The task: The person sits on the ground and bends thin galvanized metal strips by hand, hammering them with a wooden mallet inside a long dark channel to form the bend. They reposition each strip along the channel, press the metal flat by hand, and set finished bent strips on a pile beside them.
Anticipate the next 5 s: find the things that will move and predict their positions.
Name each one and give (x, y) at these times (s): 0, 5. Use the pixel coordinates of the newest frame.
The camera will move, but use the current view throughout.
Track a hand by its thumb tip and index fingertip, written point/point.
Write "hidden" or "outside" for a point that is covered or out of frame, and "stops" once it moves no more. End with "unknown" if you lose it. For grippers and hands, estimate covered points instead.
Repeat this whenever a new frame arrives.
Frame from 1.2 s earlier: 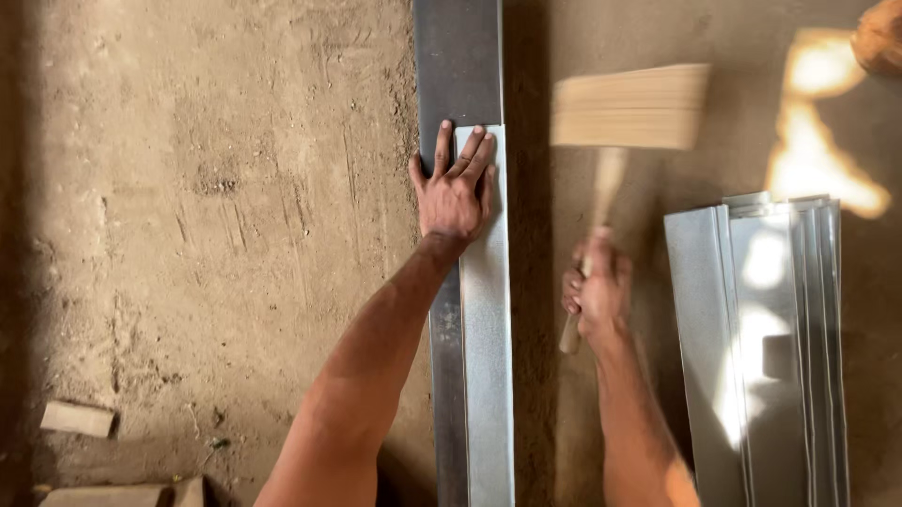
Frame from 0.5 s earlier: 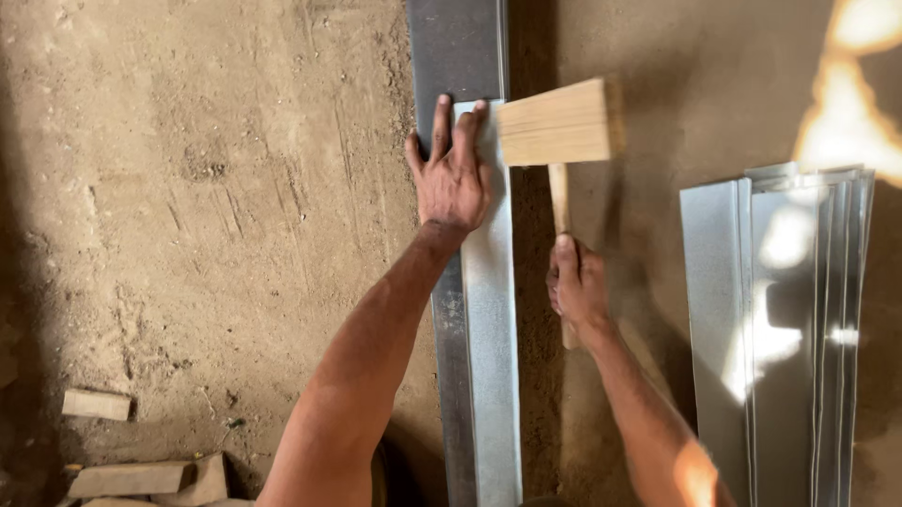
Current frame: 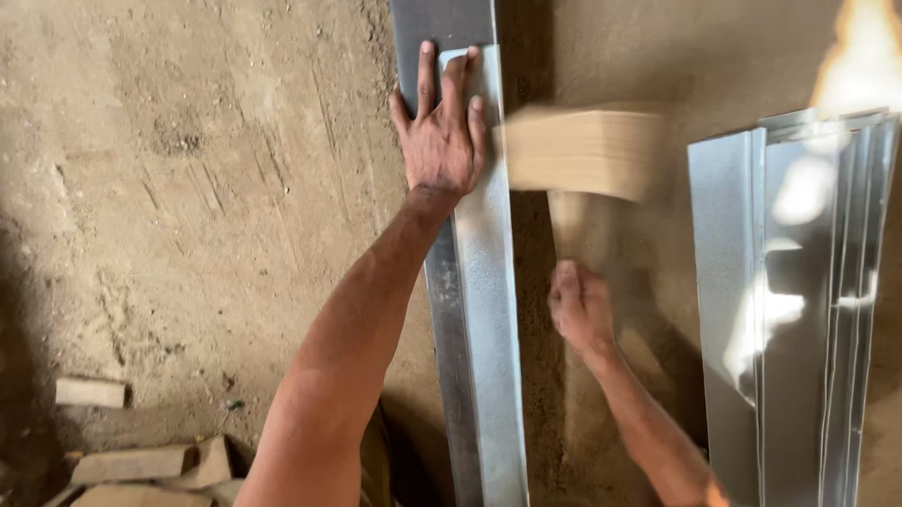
wooden mallet: (575, 169) outside
right hand: (599, 265)/(578, 291) outside

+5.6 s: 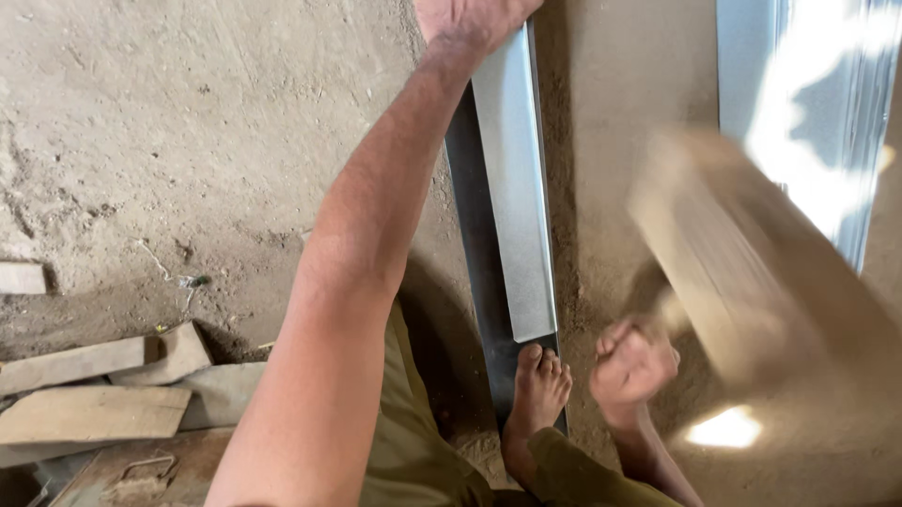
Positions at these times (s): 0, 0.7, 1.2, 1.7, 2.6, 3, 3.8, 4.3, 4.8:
wooden mallet: (740, 268) (550, 33) outside outside outside (723, 252) (627, 446) stops
galvanized metal strip: hidden (485, 80) (470, 28) (465, 12) (487, 80) (508, 158) (513, 288) (507, 332) (488, 279)
wide-bladed steel chisel: (685, 255) (685, 255) (685, 255) (685, 255) (685, 255) (685, 255) (689, 423) (671, 472) outside
right hand: (611, 315)/(595, 313) (567, 190)/(560, 192) (559, 66)/(550, 115) outside/(554, 23) outside (638, 295)/(636, 285) (667, 407)/(691, 402) (631, 416)/(635, 430) outside

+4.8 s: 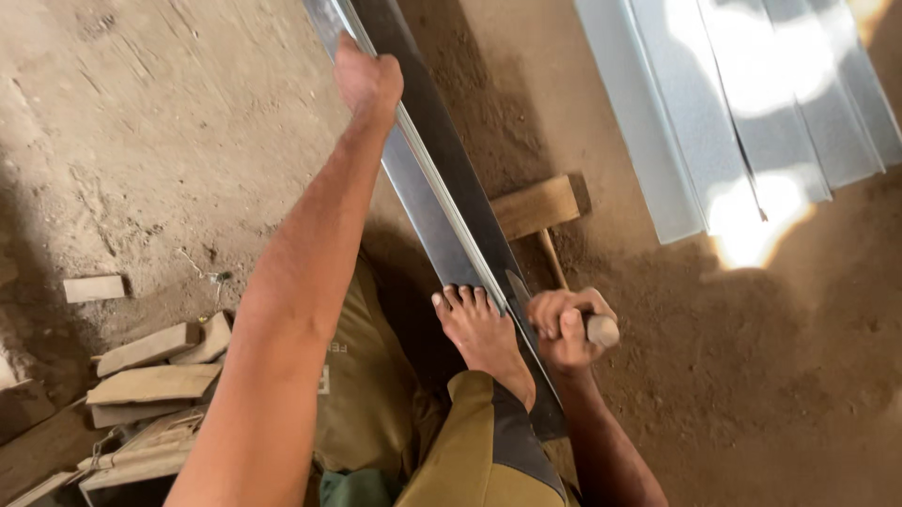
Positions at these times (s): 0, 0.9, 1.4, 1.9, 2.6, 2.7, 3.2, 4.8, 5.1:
wooden mallet: (540, 217) (540, 217) (540, 217) (540, 217) (577, 229) (584, 194) (587, 292) (510, 281) (579, 293)
galvanized metal strip: (400, 115) (435, 159) (432, 142) (429, 125) (425, 135) (427, 143) (420, 142) hidden hidden
wide-bladed steel chisel: (555, 314) (545, 326) (599, 350) (628, 317) (628, 328) stops
left hand: (380, 66)/(353, 36) (414, 100)/(396, 87) unknown
right hand: (565, 309)/(562, 317) (569, 314)/(573, 334) (608, 332)/(596, 349) (575, 334)/(593, 321) (589, 292)/(592, 289) (591, 301)/(583, 294) (482, 309)/(486, 296) (530, 334)/(549, 349) (579, 362)/(584, 363)

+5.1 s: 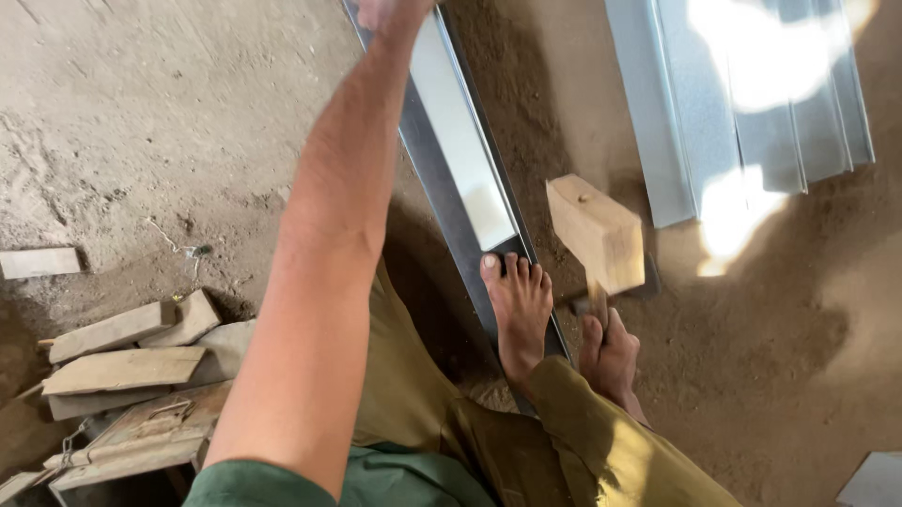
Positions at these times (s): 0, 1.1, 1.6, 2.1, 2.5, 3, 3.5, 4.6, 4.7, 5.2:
wooden mallet: (596, 246) (554, 218) (534, 189) (551, 124) (516, 85) (583, 147) stops
galvanized metal strip: hidden hidden hidden hidden (444, 79) (443, 97) (445, 122) (431, 120) (437, 134) (446, 148)
wide-bladed steel chisel: (620, 289) (620, 289) (620, 289) (620, 289) (620, 289) (620, 289) (620, 277) (574, 294) (586, 304) (556, 304)
right hand: (590, 316)/(592, 317) (564, 299)/(567, 303) (558, 261)/(561, 268) (547, 202)/(546, 212) (541, 184)/(548, 206) (572, 329)/(573, 299) (606, 274)/(615, 277) (593, 287)/(591, 306) (596, 288)/(596, 310) (588, 289)/(591, 313)

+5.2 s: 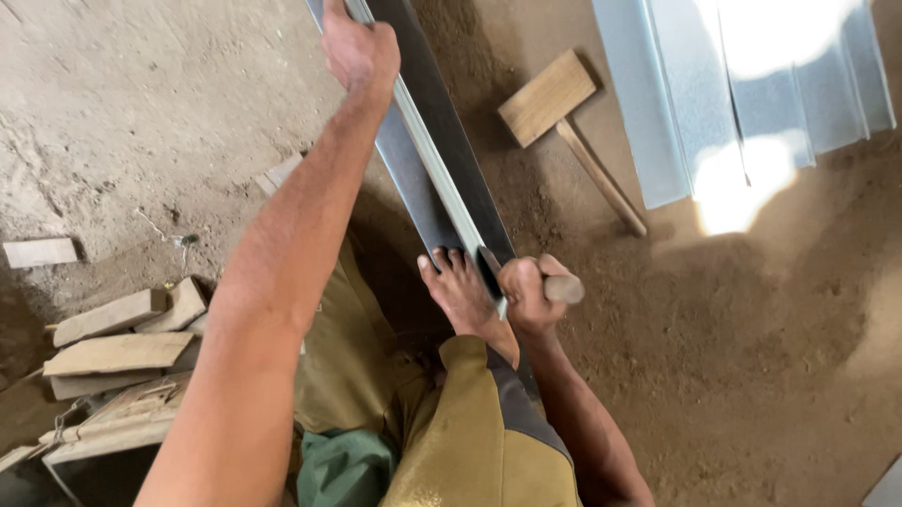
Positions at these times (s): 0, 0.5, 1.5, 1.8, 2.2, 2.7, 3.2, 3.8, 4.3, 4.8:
galvanized metal strip: (411, 120) (428, 146) (466, 216) (441, 170) (439, 158) (458, 204) (467, 234) stops
wide-bladed steel chisel: (521, 280) (565, 290) (544, 277) (508, 250) (537, 260) (537, 237) (509, 238) (518, 200) (508, 130) (443, 70)
left hand: (370, 35)/outside (383, 57)/outside (438, 160)/(407, 107) (428, 97)/(386, 61) (394, 59)/(368, 18) (409, 105)/(378, 51) (436, 145)/(406, 92) (439, 150)/(411, 105) (434, 150)/(410, 107) (430, 145)/(406, 104)
right hand: (549, 263)/(556, 289) (546, 263)/(551, 289) (531, 241)/(539, 260) (500, 229)/(508, 252) (519, 222)/(526, 251) (531, 218)/(539, 241) (502, 208)/(503, 235) (530, 183)/(532, 197) (491, 96)/(503, 120) (455, 19)/(470, 53)

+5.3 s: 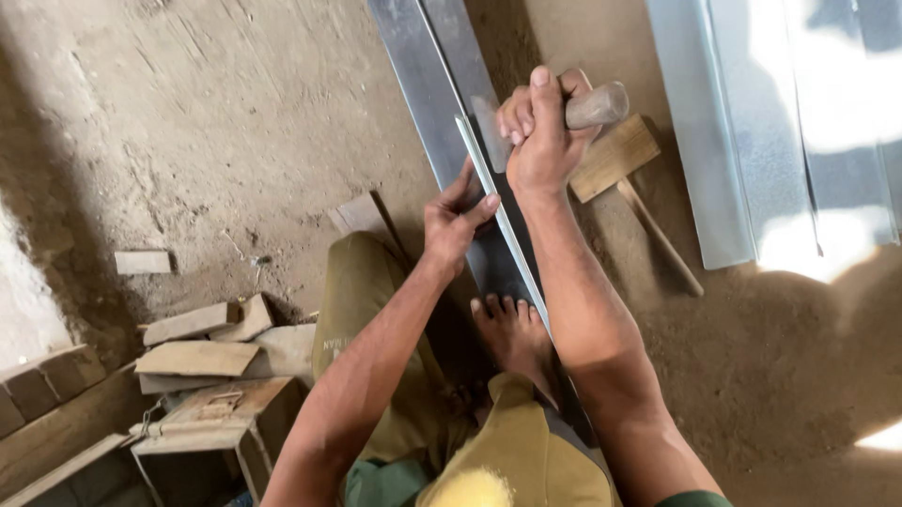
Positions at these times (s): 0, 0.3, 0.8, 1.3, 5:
wooden mallet: (617, 166) (617, 166) (617, 166) (617, 166) (679, 189)
galvanized metal strip: (528, 279) (527, 272) (538, 254) (535, 232) (517, 133)
wide-bladed steel chisel: (547, 120) (616, 222) (675, 354) stops
left hand: (494, 198)/(472, 158) (497, 194)/(467, 152) (526, 174)/(490, 123) (512, 184)/(514, 148) (469, 56)/(449, 68)
right hand: (522, 76)/(530, 102) (638, 186)/(634, 192) (564, 373)/(580, 333) (522, 235)/(524, 212) (607, 270)/(598, 295)

